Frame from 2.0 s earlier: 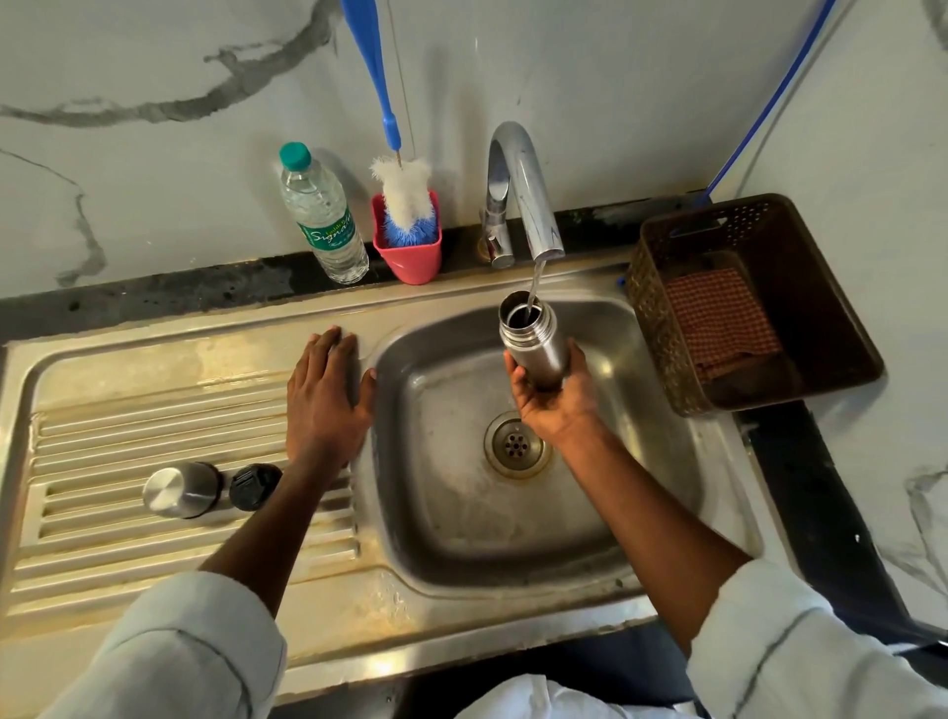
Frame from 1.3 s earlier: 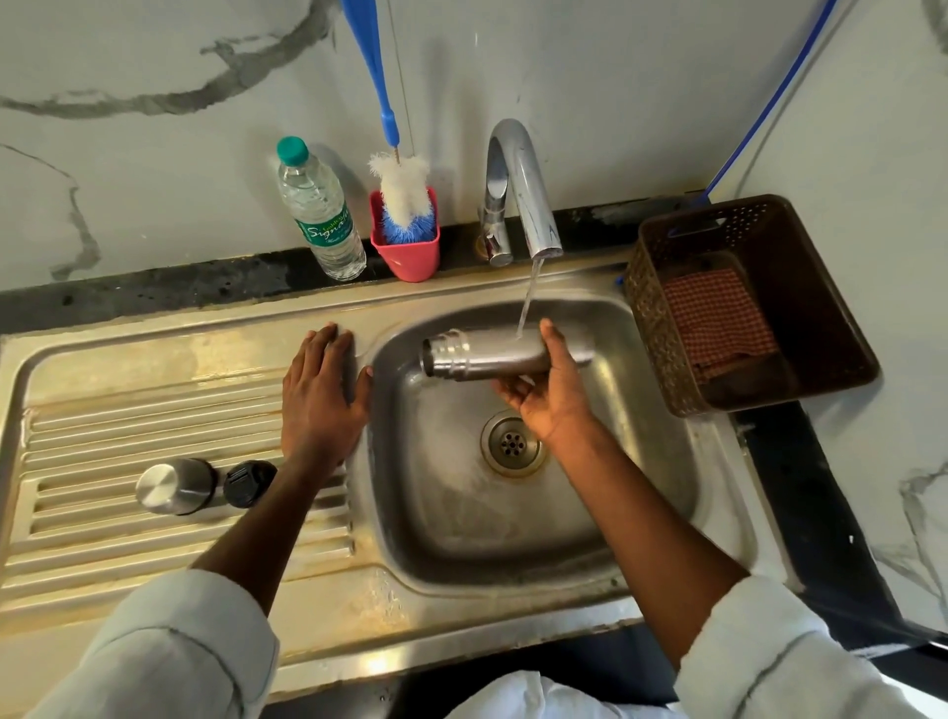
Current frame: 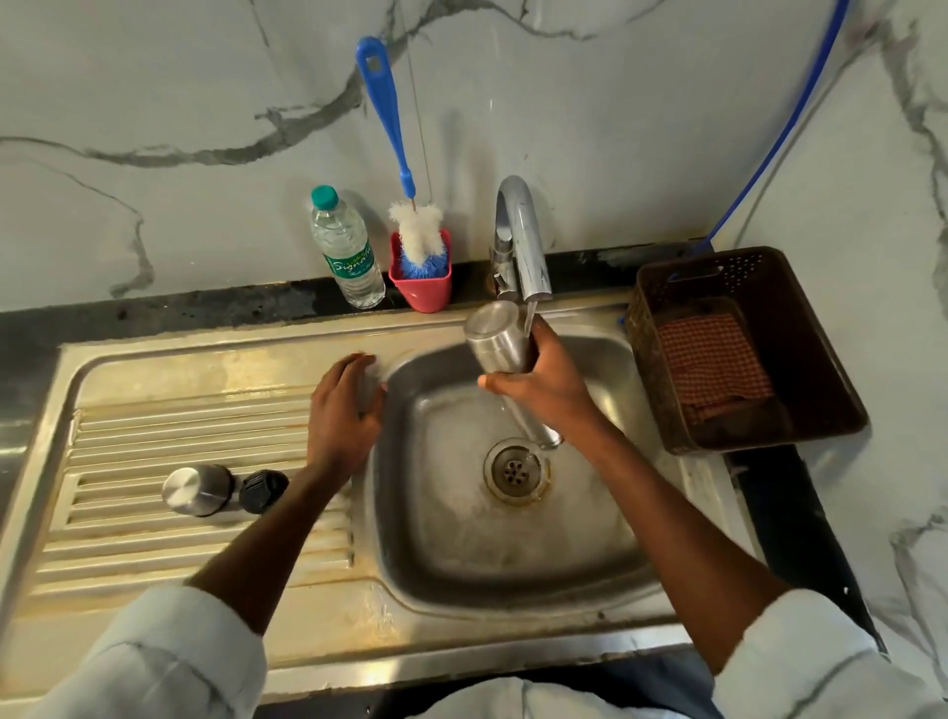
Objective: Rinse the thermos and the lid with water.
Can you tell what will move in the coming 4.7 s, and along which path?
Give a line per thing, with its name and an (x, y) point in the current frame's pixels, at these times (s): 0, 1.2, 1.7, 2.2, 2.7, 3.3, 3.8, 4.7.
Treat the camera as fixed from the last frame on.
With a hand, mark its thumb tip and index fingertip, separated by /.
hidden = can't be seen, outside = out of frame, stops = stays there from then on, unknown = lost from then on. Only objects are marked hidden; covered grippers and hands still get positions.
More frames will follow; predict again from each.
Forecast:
stainless steel thermos: (511, 371) (537, 391) (471, 479) (85, 462) outside outside (12, 485) (12, 485)
steel cup lid: (199, 491) (199, 491) (199, 491) (199, 491) hidden hidden (190, 498) (528, 385)
left hand: (386, 388)/(374, 359) (388, 508)/(391, 486) (274, 563)/(280, 541) (57, 585)/(46, 547) (61, 581)/(33, 543) (67, 579)/(34, 540) (158, 562)/(167, 529) (442, 382)/(444, 361)
right hand: (481, 380)/(503, 323) (497, 438)/(584, 357) (419, 498)/(486, 433) outside/(43, 406) outside outside (180, 517)/(155, 480) (491, 415)/(542, 356)

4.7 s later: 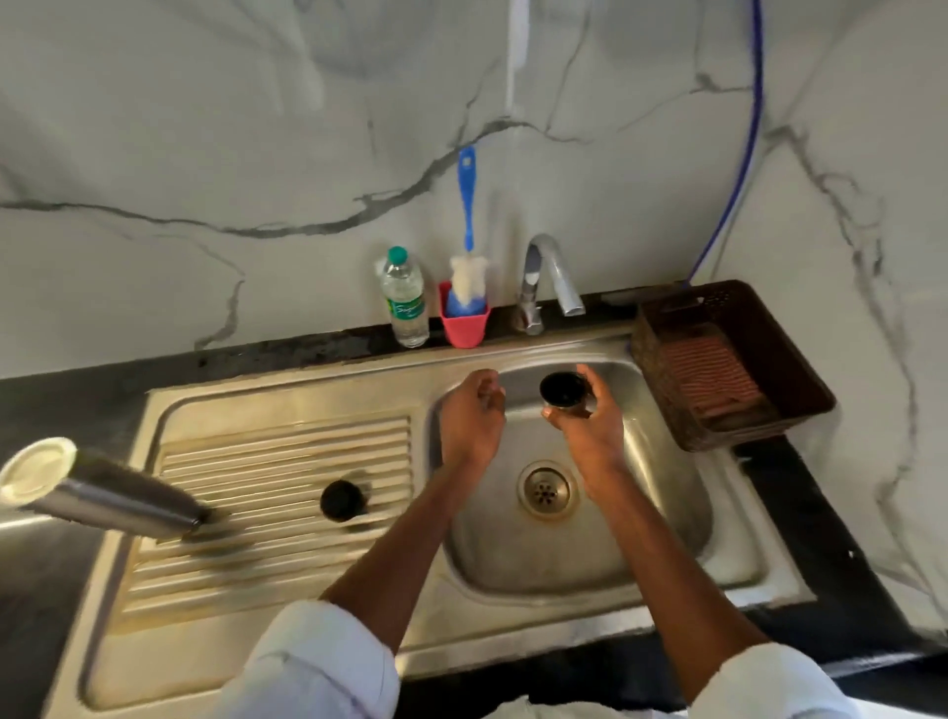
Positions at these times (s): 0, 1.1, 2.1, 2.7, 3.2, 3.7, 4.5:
steel cup lid: (564, 393) (550, 387) (551, 380) (549, 396) (542, 379) (546, 401) (559, 398)
left hand: (496, 392)/(496, 376) (499, 371)/(497, 357) (469, 467)/(459, 455) (466, 467)/(458, 473) (465, 466)/(458, 473) (464, 470)/(458, 481) (465, 471)/(457, 485)
right hand: (539, 415)/(575, 367) (536, 411)/(554, 363) (556, 358)/(534, 384) (533, 414)/(542, 377) (558, 364)/(525, 383) (552, 379)/(536, 398) (566, 376)/(543, 398)

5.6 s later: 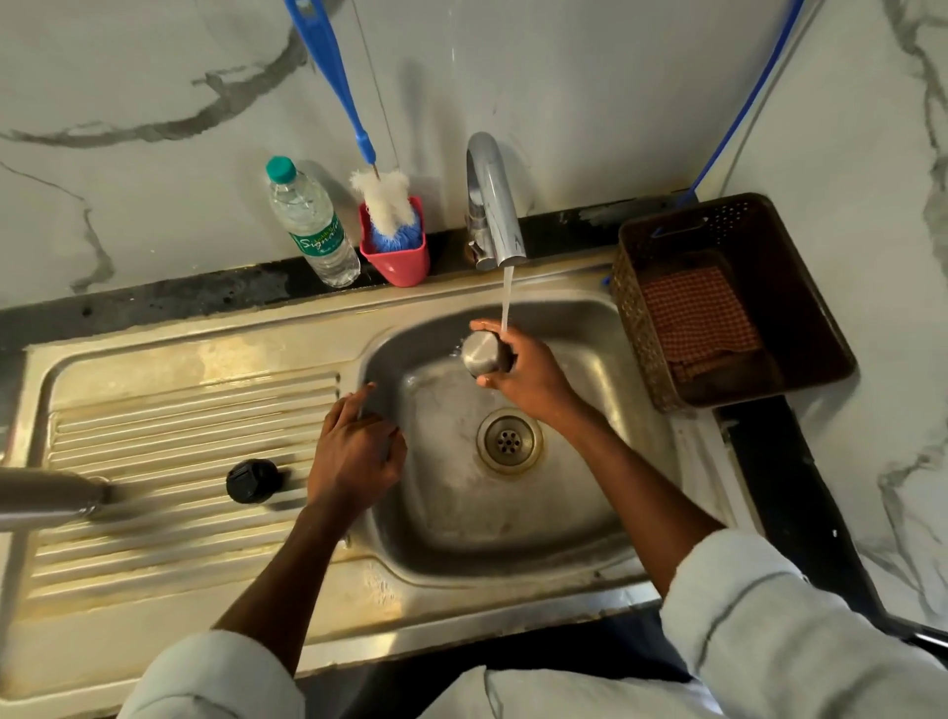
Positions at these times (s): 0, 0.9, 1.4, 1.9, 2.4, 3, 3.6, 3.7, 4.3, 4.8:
steel cup lid: (484, 353) (492, 348) (487, 324) (529, 355) (499, 398) (403, 451) (129, 491) (132, 490) (143, 489) (143, 489)
black thermos stopper: (253, 480) (253, 480) (253, 480) (253, 480) (253, 480) (253, 480) (253, 480) (253, 480) (247, 483) (384, 462)
left hand: (399, 439)/(394, 446) (397, 441)/(391, 452) (408, 430)/(410, 418) (475, 236)/(486, 233) (373, 473)/(375, 450) (178, 594)/(174, 564) (108, 600)/(101, 554) (107, 600)/(101, 555) (183, 567)/(187, 530) (279, 513)/(286, 481)
right hand: (477, 386)/(474, 327) (501, 324)/(481, 349) (471, 354)/(488, 302) (508, 376)/(526, 321) (477, 419)/(502, 377) (366, 471)/(407, 416) (102, 523)/(90, 473) (108, 522)/(97, 474) (243, 510)/(230, 468) (366, 452)/(391, 440)

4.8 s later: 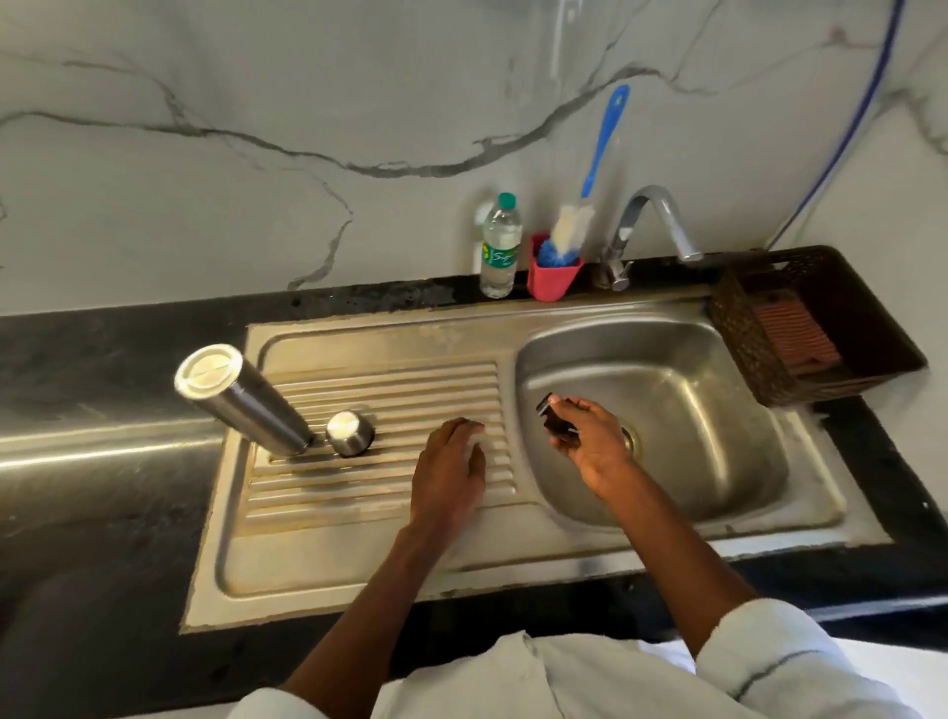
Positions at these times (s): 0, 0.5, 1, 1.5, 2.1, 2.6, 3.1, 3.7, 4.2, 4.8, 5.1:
black thermos stopper: (558, 417) (648, 352) (636, 326) (639, 327) (639, 342) (627, 356) (618, 353) (631, 347) (632, 351) (624, 350) (633, 350)
left hand: (476, 449)/(482, 425) (602, 324)/(594, 314) (618, 274)/(625, 279) (623, 268)/(624, 276) (583, 314)/(577, 308) (540, 396)/(530, 372) (547, 388)/(532, 382) (543, 395)/(533, 389) (544, 394)/(535, 391) (526, 392)/(505, 352) (526, 392)/(505, 352)
right hand: (549, 404)/(561, 402) (639, 352)/(646, 335) (624, 337)/(631, 314) (629, 341)/(636, 318) (629, 354)/(638, 327) (623, 367)/(628, 343) (606, 359)/(613, 339) (634, 332)/(623, 336) (633, 328)/(617, 344) (621, 329)/(614, 340) (639, 328)/(618, 345)

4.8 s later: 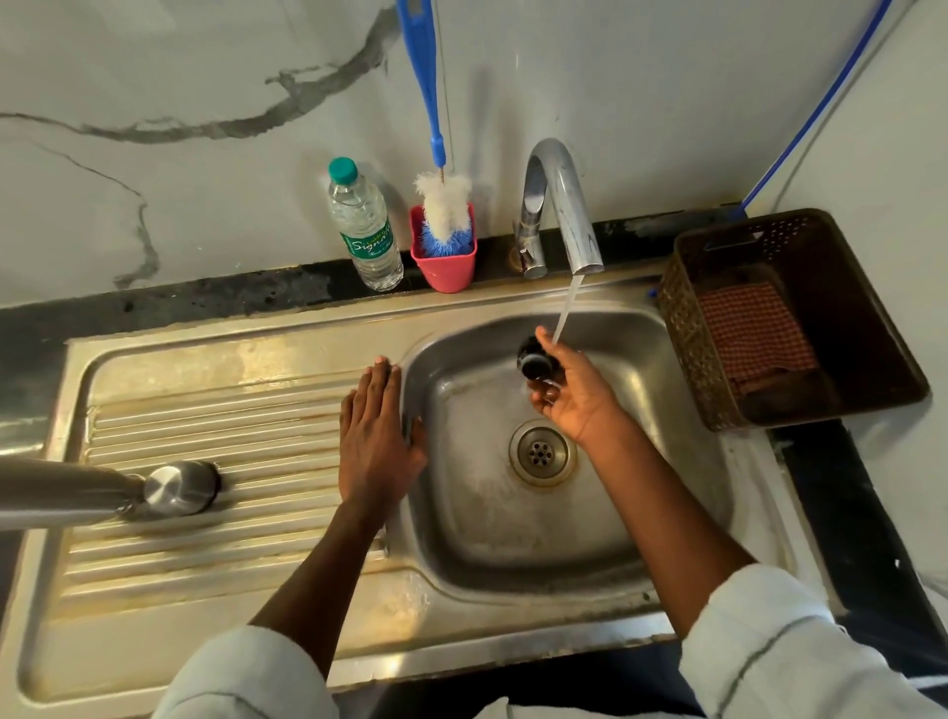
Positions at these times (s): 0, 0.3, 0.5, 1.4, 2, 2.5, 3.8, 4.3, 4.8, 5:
black thermos stopper: (538, 360) (549, 361) (546, 355) (550, 351) (582, 369) (586, 378) (249, 478) stops
left hand: (415, 416)/(388, 367) (415, 417)/(388, 367) (417, 417)/(388, 366) (417, 419)/(391, 367) (512, 297)/(505, 276) (496, 296)/(498, 284) (177, 589)/(172, 553) (162, 581)/(172, 571) (395, 520)/(407, 471) (424, 558)/(462, 499)
right hand: (532, 335)/(528, 345) (555, 335)/(534, 351) (535, 356)/(546, 335) (543, 355)/(552, 333) (559, 385)/(586, 357) (562, 395)/(596, 360) (232, 514)/(236, 460) (265, 506)/(274, 452) (437, 481)/(437, 452) (490, 476)/(482, 452)

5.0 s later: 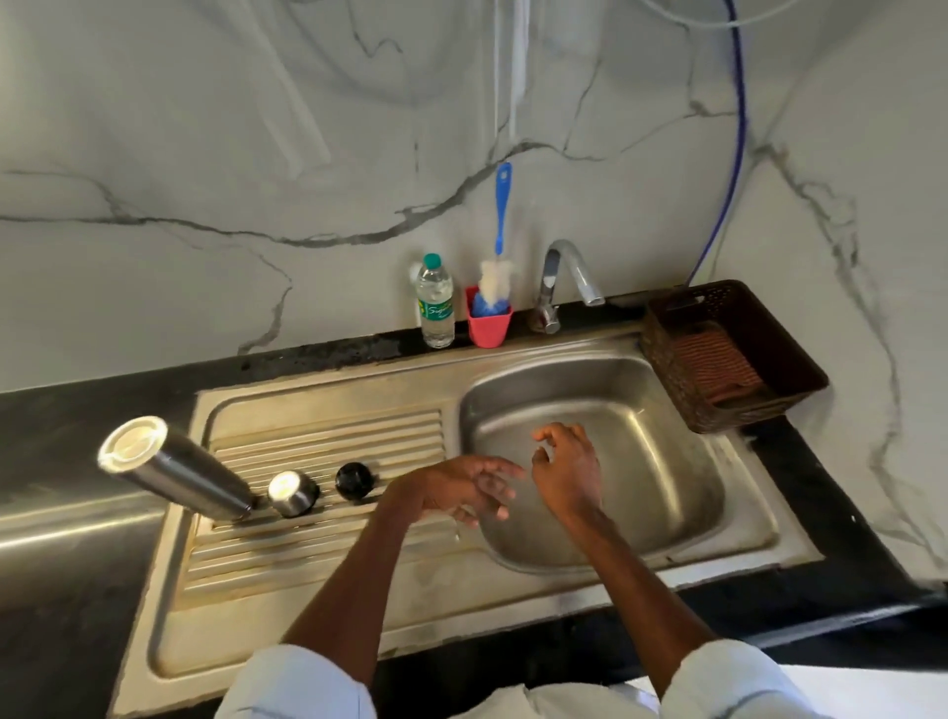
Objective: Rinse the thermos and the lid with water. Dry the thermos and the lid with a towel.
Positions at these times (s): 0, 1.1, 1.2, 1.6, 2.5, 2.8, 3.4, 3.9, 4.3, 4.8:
stainless steel thermos: (178, 470) (178, 470) (178, 470) (178, 470) (178, 470) (178, 470) (178, 470) (194, 461) (170, 424) (347, 363)
red checkered towel: (714, 365) (714, 365) (714, 365) (698, 359) (615, 408) (559, 442) (458, 440) (273, 487) (301, 456) (455, 386)
left hand: (500, 517)/(522, 476) (657, 376)/(641, 350) (689, 371)/(664, 334) (722, 390)/(684, 338) (579, 395)/(581, 391) (519, 424)/(527, 428) (241, 541)/(263, 549) (214, 477)/(126, 470) (195, 439)/(129, 423) (354, 352)/(326, 336)
right hand: (541, 456)/(534, 439) (716, 349)/(722, 341) (711, 359)/(724, 346) (722, 353)/(726, 351) (659, 392)/(618, 394) (580, 422)/(567, 418) (475, 438)/(458, 420) (268, 483)/(275, 465) (301, 447)/(308, 431) (455, 374)/(456, 356)

